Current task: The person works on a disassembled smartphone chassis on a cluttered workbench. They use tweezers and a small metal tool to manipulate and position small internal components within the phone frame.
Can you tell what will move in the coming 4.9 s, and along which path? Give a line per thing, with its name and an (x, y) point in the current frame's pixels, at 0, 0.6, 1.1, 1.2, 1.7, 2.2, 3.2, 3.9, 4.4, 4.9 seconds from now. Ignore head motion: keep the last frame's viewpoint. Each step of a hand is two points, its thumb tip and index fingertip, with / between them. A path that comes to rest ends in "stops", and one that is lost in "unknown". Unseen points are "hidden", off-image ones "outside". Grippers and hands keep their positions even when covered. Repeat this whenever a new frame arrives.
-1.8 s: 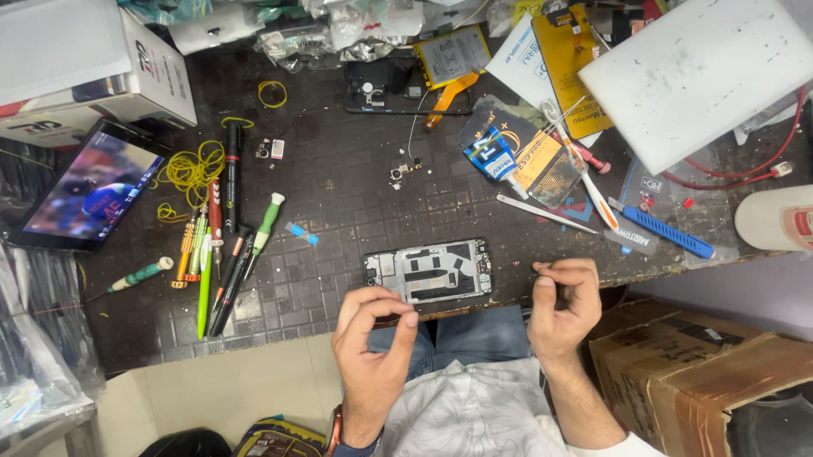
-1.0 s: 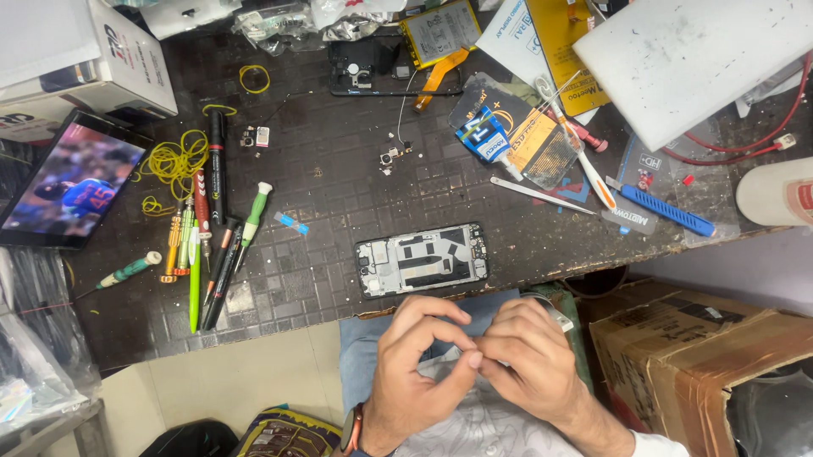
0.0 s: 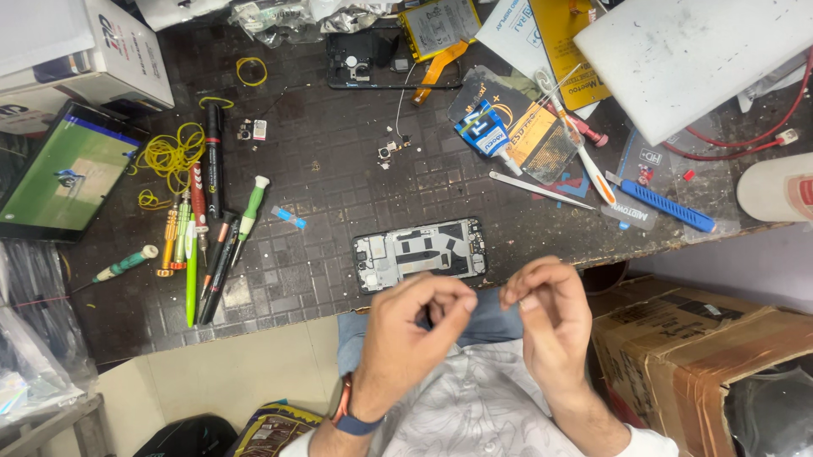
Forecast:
tiny black phone component: (504, 302) (504, 259) (485, 259) (484, 259) (481, 255) (483, 251) hidden (481, 249) stops
left hand: (467, 304)/(466, 294) (438, 236)/(435, 228) (442, 242)/(437, 236) stops
right hand: (522, 299)/(529, 287) (509, 268)/(512, 259) (495, 269)/(490, 260) (496, 269)/(490, 259) (497, 270)/(486, 257) (497, 267)/(491, 252) (496, 273)/(476, 249) (502, 267)/(494, 246) (500, 267)/(490, 246) (493, 266)/(478, 252)

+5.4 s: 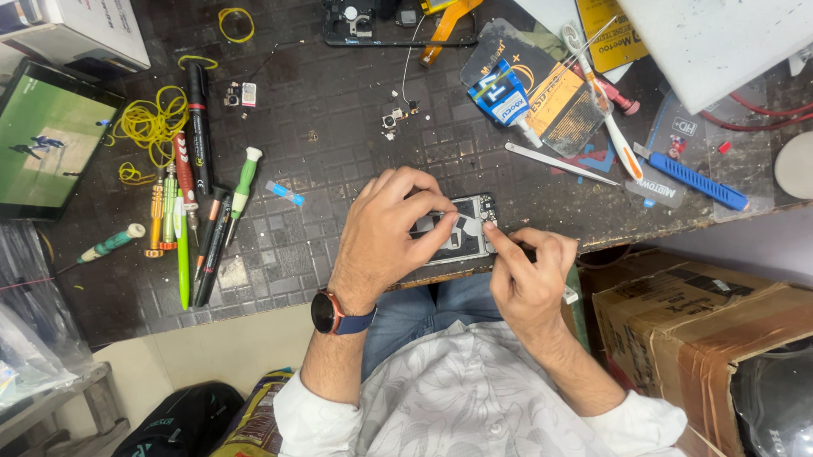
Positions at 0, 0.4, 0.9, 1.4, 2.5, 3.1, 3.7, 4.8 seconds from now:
right hand: (507, 246)/(487, 226) (515, 246)/(502, 224) (517, 247)/(506, 224) (514, 246)/(498, 226) (517, 246)/(509, 225) (511, 245)/(492, 229) (515, 250)/(495, 229) (518, 254)/(499, 229)

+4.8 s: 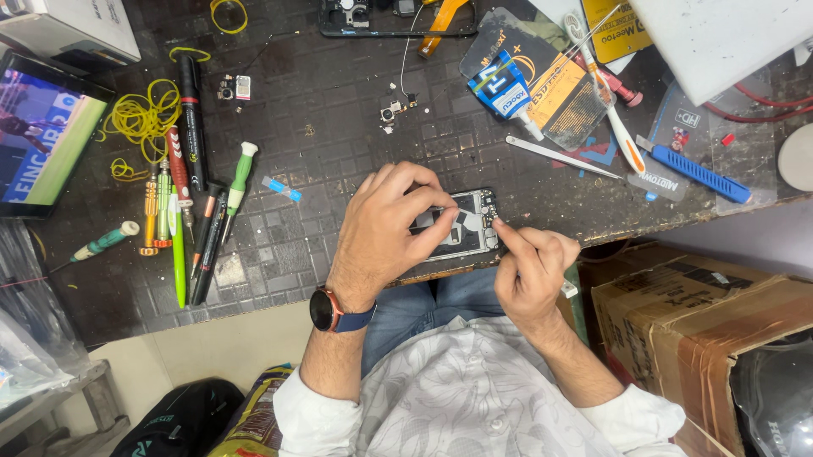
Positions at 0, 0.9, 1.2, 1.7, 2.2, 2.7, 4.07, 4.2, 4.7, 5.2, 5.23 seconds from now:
right hand: (517, 248)/(498, 223) (513, 248)/(490, 222) (516, 246)/(507, 218) (524, 236)/(517, 209) (521, 239)/(507, 216) (512, 239)/(493, 225) (512, 238)/(495, 221) (507, 238)/(494, 225) (511, 237)/(499, 223) (527, 233)/(508, 218) (526, 233)/(507, 218)

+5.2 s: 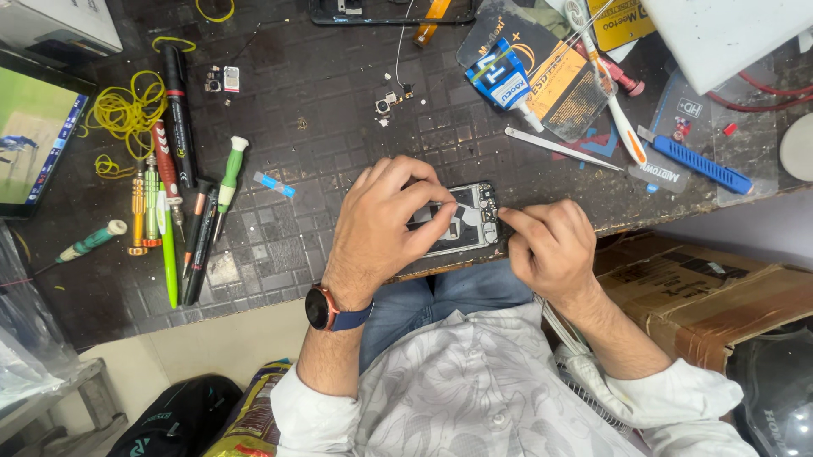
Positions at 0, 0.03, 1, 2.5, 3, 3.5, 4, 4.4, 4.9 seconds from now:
right hand: (526, 226)/(507, 212) (525, 226)/(506, 212) (512, 226)/(491, 214) (524, 225)/(500, 209) (524, 225)/(499, 209) (520, 226)/(496, 213) stops

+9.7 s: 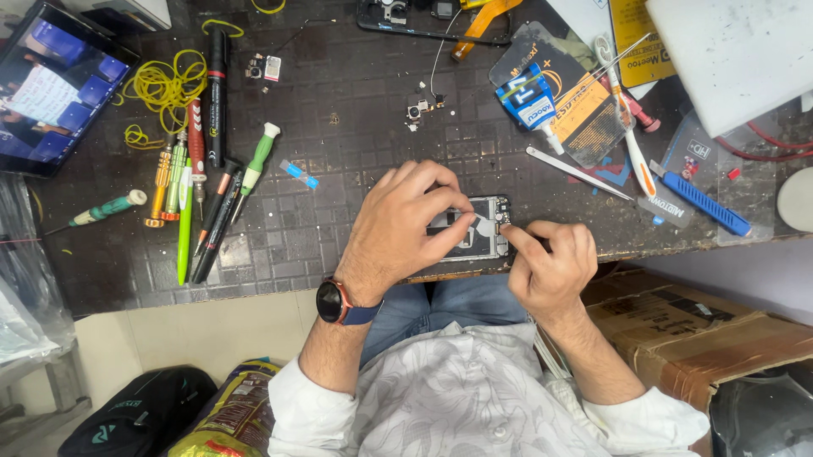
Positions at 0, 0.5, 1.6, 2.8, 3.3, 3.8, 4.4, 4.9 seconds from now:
right hand: (528, 242)/(505, 226) (531, 244)/(511, 228) (515, 225)/(516, 224) stops

